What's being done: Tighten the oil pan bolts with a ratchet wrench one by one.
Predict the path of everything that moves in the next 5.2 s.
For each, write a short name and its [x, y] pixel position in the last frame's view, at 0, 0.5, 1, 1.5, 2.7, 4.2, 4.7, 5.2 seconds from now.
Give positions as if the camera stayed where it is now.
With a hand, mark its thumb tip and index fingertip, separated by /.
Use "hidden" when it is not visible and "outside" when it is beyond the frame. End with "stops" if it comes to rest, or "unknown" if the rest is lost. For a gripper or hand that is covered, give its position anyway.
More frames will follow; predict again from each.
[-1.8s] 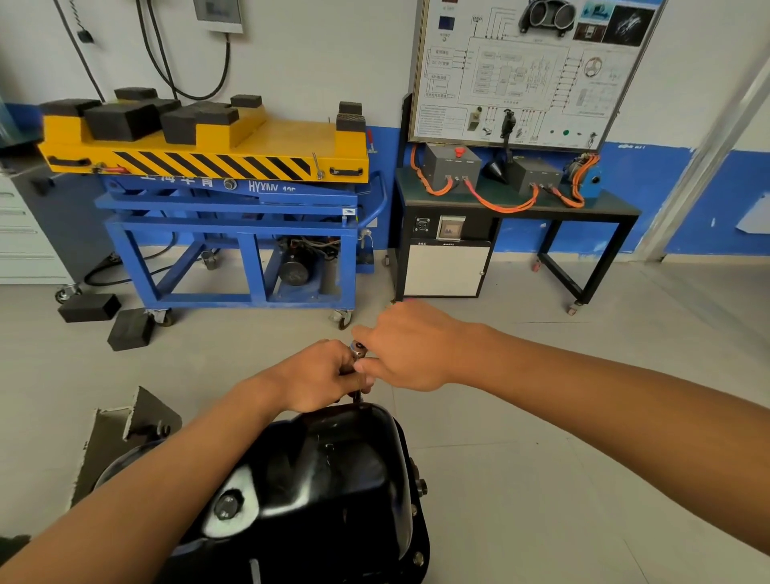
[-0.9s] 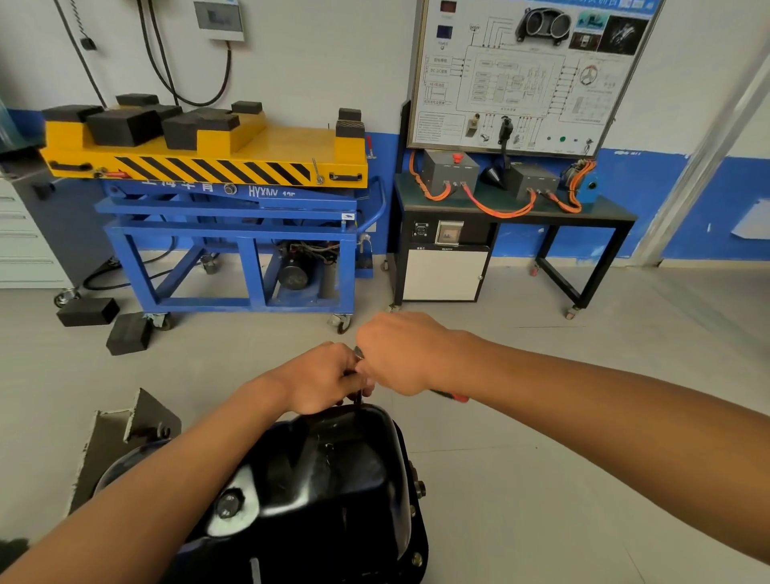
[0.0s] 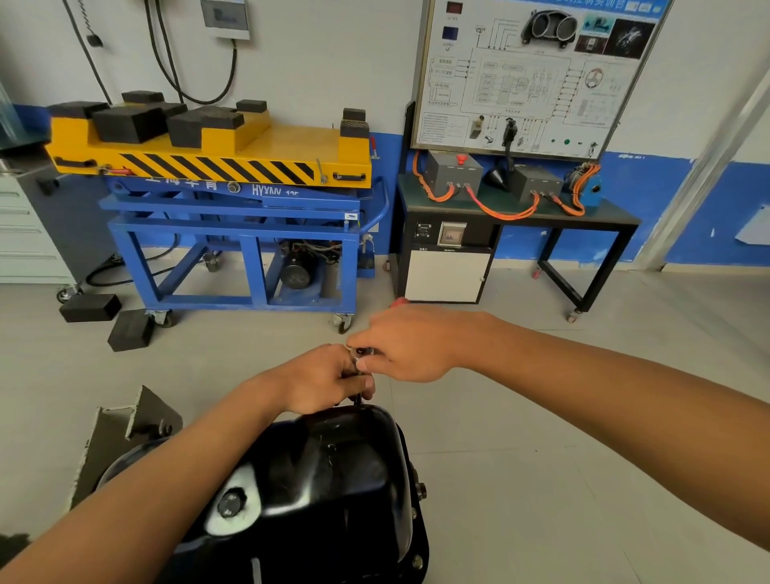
red-handled ratchet wrench with socket extension: [362, 354] [361, 358] [430, 401] [367, 355] [415, 419] [368, 346] [395, 363] [378, 382]
left hand: [371, 376]/[372, 393] [372, 380]/[368, 395] [371, 386]/[360, 397] [374, 384]/[358, 400] [363, 387]/[342, 397] [373, 387]/[360, 398] [365, 376]/[362, 386] [362, 373]/[349, 391]
right hand: [358, 359]/[378, 360] [351, 354]/[380, 369] [367, 367]/[389, 375] [366, 360]/[381, 365] [349, 365]/[379, 378] [375, 333]/[375, 339] [412, 386]/[402, 364] [382, 429]/[383, 384]

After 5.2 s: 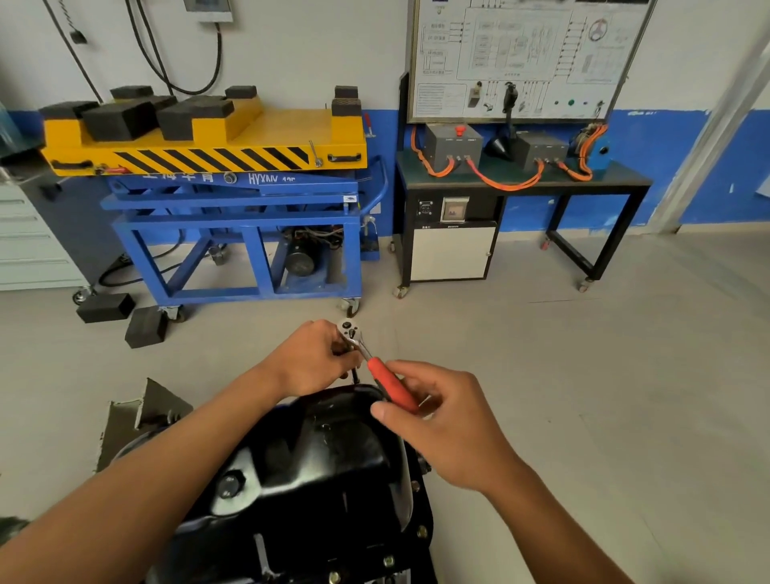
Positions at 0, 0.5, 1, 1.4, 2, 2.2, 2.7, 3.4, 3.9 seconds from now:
red-handled ratchet wrench with socket extension: [372, 361] [392, 354] [388, 322] [380, 316] [393, 345] [384, 362] [349, 377] [401, 342] [387, 320]
left hand: [358, 354]/[346, 372] [364, 363]/[359, 372] [367, 367]/[369, 374] [368, 363]/[367, 374] [370, 355]/[352, 374] [370, 358]/[355, 365] [371, 364]/[352, 371] [366, 364]/[360, 368] [368, 366]/[363, 368]
right hand: [373, 407]/[371, 363] [428, 380]/[432, 363] [424, 303]/[414, 291] [411, 290]/[400, 281] [431, 360]/[441, 358] [405, 404]/[427, 397] [309, 442]/[354, 435] [439, 359]/[446, 345] [420, 304]/[413, 280]

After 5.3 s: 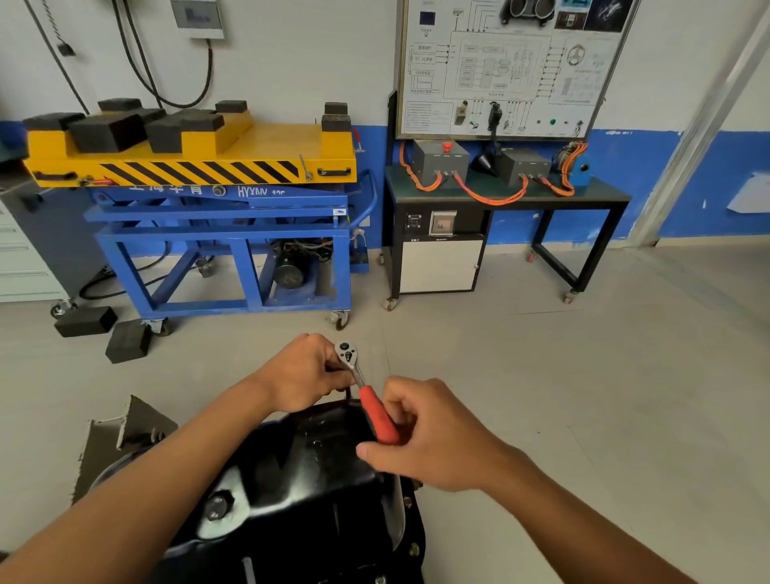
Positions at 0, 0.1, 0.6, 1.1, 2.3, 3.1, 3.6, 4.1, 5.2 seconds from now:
red-handled ratchet wrench with socket extension: [363, 389] [372, 383] [386, 341] [366, 331] [374, 372] [340, 396] [387, 374] [365, 329] [311, 411]
left hand: [356, 377]/[338, 389] [357, 377]/[344, 389] [359, 379]/[354, 384] [360, 381]/[358, 387] [356, 367]/[334, 385] [331, 378]/[321, 388] [359, 375]/[349, 390] [359, 375]/[353, 384] [325, 384]/[323, 387]
right hand: [359, 452]/[401, 426] [384, 439]/[418, 412] [419, 343]/[416, 317] [392, 326]/[384, 288] [374, 385]/[405, 405] [313, 422]/[375, 425] [391, 396]/[417, 391] [385, 317]/[384, 321] [300, 380]/[341, 396]

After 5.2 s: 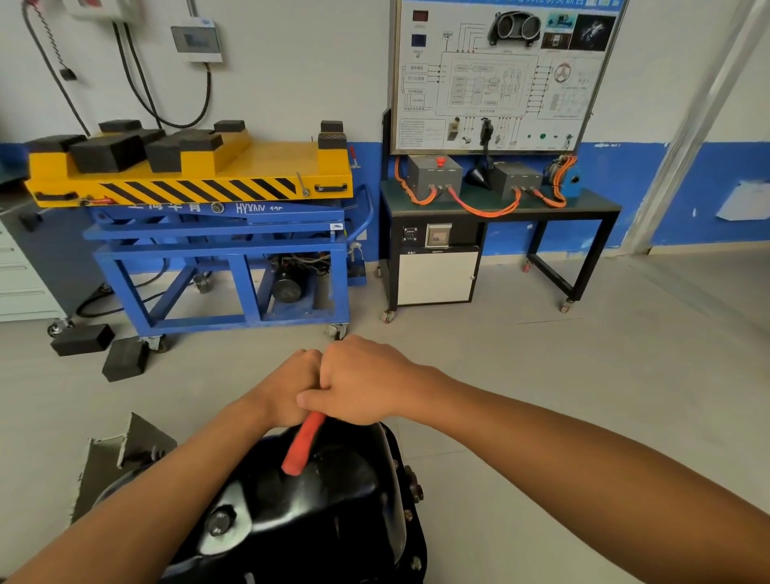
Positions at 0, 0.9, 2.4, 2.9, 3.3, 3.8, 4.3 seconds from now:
red-handled ratchet wrench with socket extension: [312, 424] [370, 366] [364, 373] [355, 370] [359, 377] [361, 356] [358, 357]
left hand: [325, 397]/[323, 401] [361, 388]/[349, 402] [362, 384]/[337, 407] [356, 389]/[339, 407] [360, 390]/[331, 407] [362, 391]/[343, 406] [361, 392]/[335, 412]
right hand: [300, 393]/[341, 409] [376, 375]/[383, 366] [356, 380]/[397, 377] [338, 369]/[381, 386] [347, 383]/[385, 389] [368, 342]/[377, 346] [344, 375]/[377, 350]

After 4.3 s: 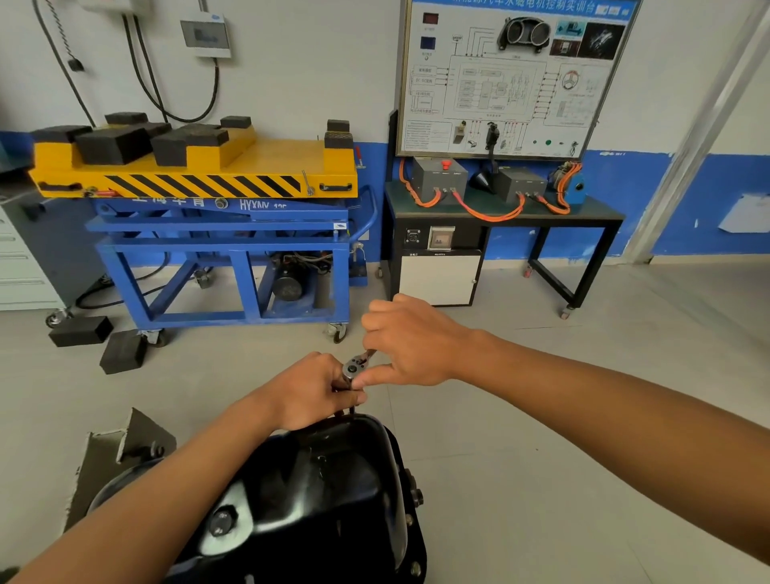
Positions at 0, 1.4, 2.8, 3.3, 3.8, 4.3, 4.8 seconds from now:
red-handled ratchet wrench with socket extension: [363, 359] [408, 371] [380, 353] [397, 372] [447, 425] [397, 374] [390, 355]
left hand: [364, 394]/[338, 414] [400, 400]/[368, 407] [395, 401]/[388, 406] [401, 399]/[391, 409] [396, 401]/[381, 413] [400, 397]/[390, 407] [402, 398]/[392, 404]
right hand: [350, 376]/[383, 352] [381, 379]/[422, 376] [403, 365]/[378, 358] [401, 378]/[439, 375] [384, 382]/[418, 395] [400, 387]/[422, 396] [405, 373]/[390, 369]

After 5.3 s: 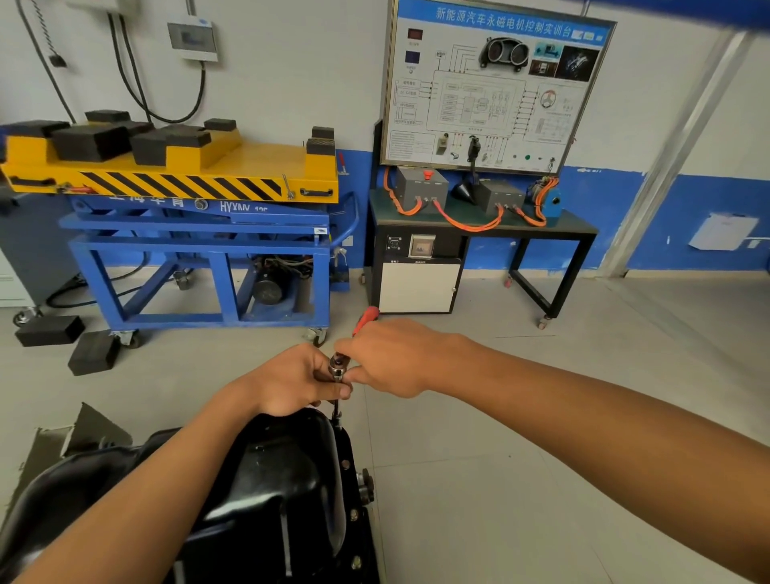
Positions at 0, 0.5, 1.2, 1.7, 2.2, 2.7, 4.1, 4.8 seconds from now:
red-handled ratchet wrench with socket extension: [343, 359] [346, 368] [357, 401] [345, 368] [342, 363] [342, 366] [356, 372] [345, 363]
left hand: [351, 392]/[340, 398] [351, 393]/[332, 407] [348, 397]/[334, 410] [353, 394]/[342, 403] [350, 396]/[346, 403] [352, 396]/[350, 403] [354, 391]/[356, 398] [352, 392]/[356, 398]
right hand: [346, 372]/[354, 364] [334, 373]/[373, 375] [326, 380]/[361, 377] [342, 381]/[370, 369] [359, 354]/[347, 366] [344, 375]/[368, 365] [350, 387]/[359, 369] [370, 345]/[365, 358]

